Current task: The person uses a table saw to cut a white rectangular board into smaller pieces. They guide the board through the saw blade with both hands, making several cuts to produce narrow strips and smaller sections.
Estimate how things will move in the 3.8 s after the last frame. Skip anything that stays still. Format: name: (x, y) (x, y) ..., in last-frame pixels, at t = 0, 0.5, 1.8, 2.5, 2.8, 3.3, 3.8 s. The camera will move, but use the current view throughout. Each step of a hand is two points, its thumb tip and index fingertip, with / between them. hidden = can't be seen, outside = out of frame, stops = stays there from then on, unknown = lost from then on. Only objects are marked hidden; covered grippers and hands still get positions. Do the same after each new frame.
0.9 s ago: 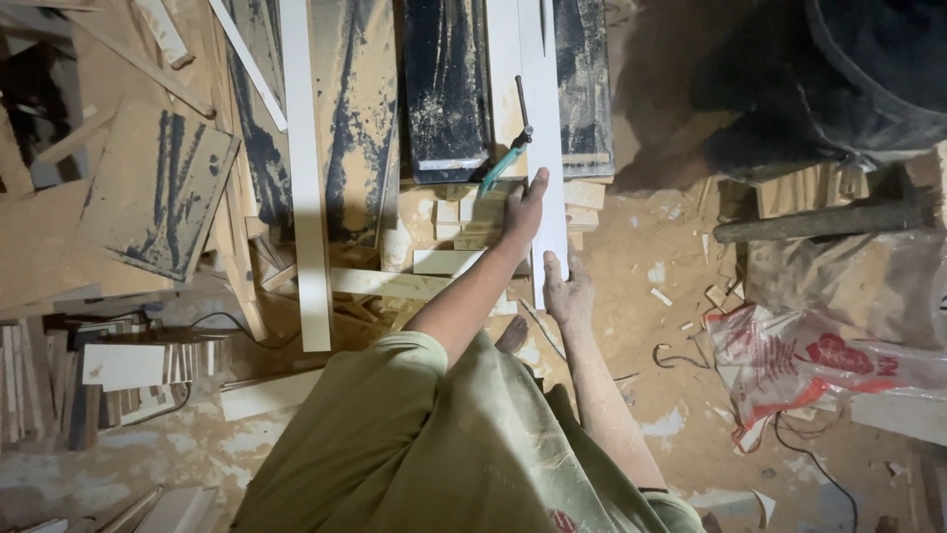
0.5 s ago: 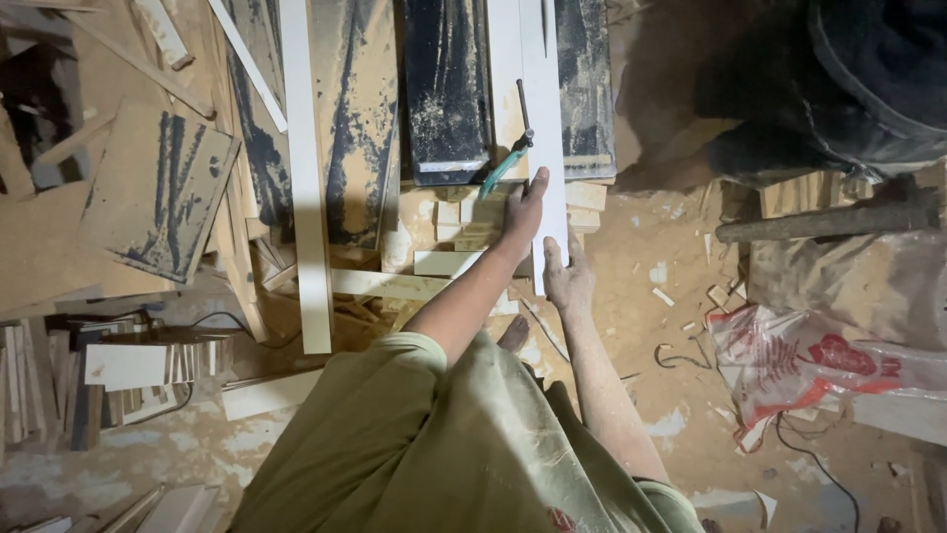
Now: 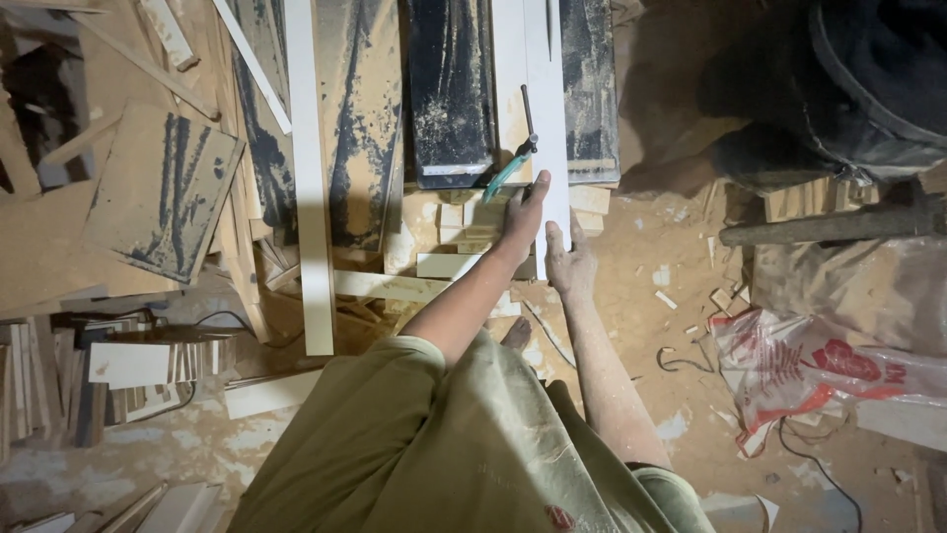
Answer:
long white rectangular board: (546, 130) (546, 119) (552, 83) (696, 317) (843, 395) (562, 302) (558, 271)
left hand: (550, 172)/(542, 188) (547, 166)/(543, 183) (543, 183)/(538, 197) (690, 300)/(715, 316) (719, 374)/(726, 374) (575, 268)/(545, 260) (570, 241)/(549, 245)
right hand: (551, 223)/(569, 208) (548, 203)/(566, 192) (545, 177)/(549, 197) (724, 520)/(703, 460) (669, 453)/(684, 415) (565, 443)/(587, 408) (561, 399)/(579, 374)

